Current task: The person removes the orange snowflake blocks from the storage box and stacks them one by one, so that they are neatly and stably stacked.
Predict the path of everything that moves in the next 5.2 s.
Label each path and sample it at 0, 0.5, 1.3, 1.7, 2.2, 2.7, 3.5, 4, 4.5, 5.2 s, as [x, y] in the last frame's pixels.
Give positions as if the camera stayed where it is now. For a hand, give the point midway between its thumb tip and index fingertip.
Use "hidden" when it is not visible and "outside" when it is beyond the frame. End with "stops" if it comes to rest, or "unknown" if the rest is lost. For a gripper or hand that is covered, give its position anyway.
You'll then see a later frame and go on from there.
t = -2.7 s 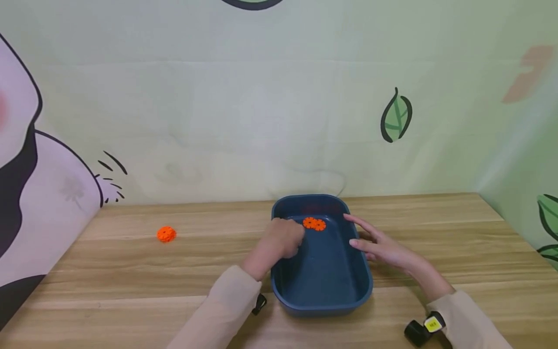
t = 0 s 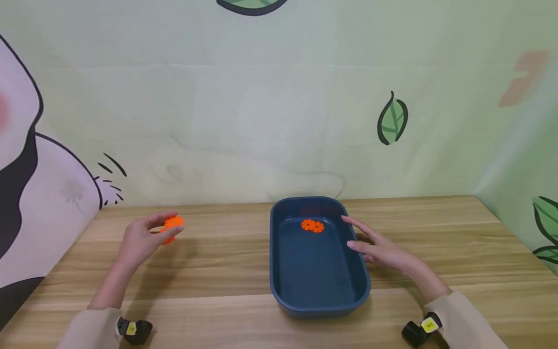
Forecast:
orange snowflake block: [174, 223] [165, 226] [163, 230] [164, 231] stops
left hand: [185, 215] [177, 217] [174, 223] [176, 225] [175, 226] [176, 227] [200, 216] [254, 210] [292, 209] [311, 219]

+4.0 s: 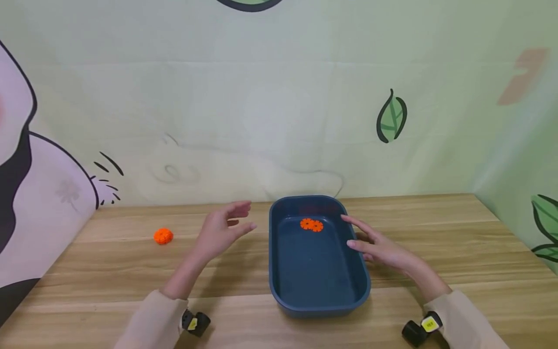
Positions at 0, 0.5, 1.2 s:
left hand: [252, 210] [291, 208] [310, 218]

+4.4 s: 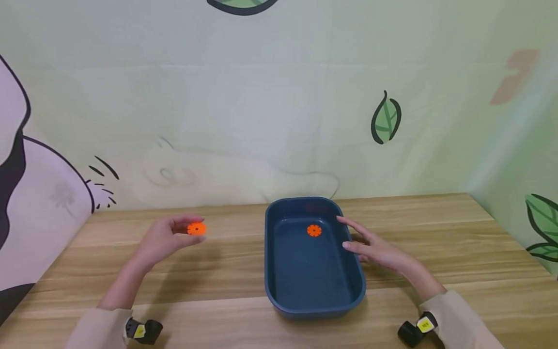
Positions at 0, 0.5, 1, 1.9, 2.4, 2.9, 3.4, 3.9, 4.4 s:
orange snowflake block: [197, 229] [167, 228] [159, 229] [158, 234] [158, 235] stops
left hand: [208, 224] [180, 220] [172, 222] [171, 229] [170, 230] [179, 217] [227, 215] [272, 213] [299, 215]

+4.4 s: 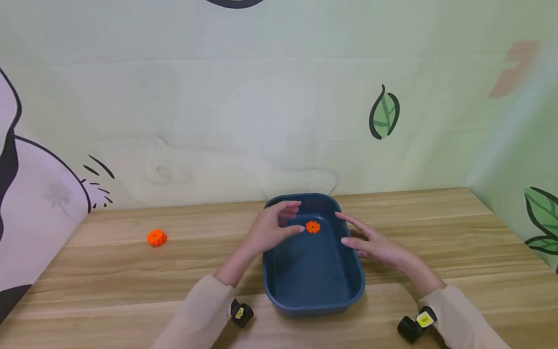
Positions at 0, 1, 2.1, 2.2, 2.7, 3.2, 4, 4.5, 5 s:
orange snowflake block: [313, 227] [314, 227] [305, 226] [301, 224] [266, 223] [225, 227] [165, 225] [154, 227] [153, 230]
left hand: [297, 212] [310, 227] [306, 223] [302, 222] [270, 219] [233, 225] [177, 218] [167, 220] [166, 222]

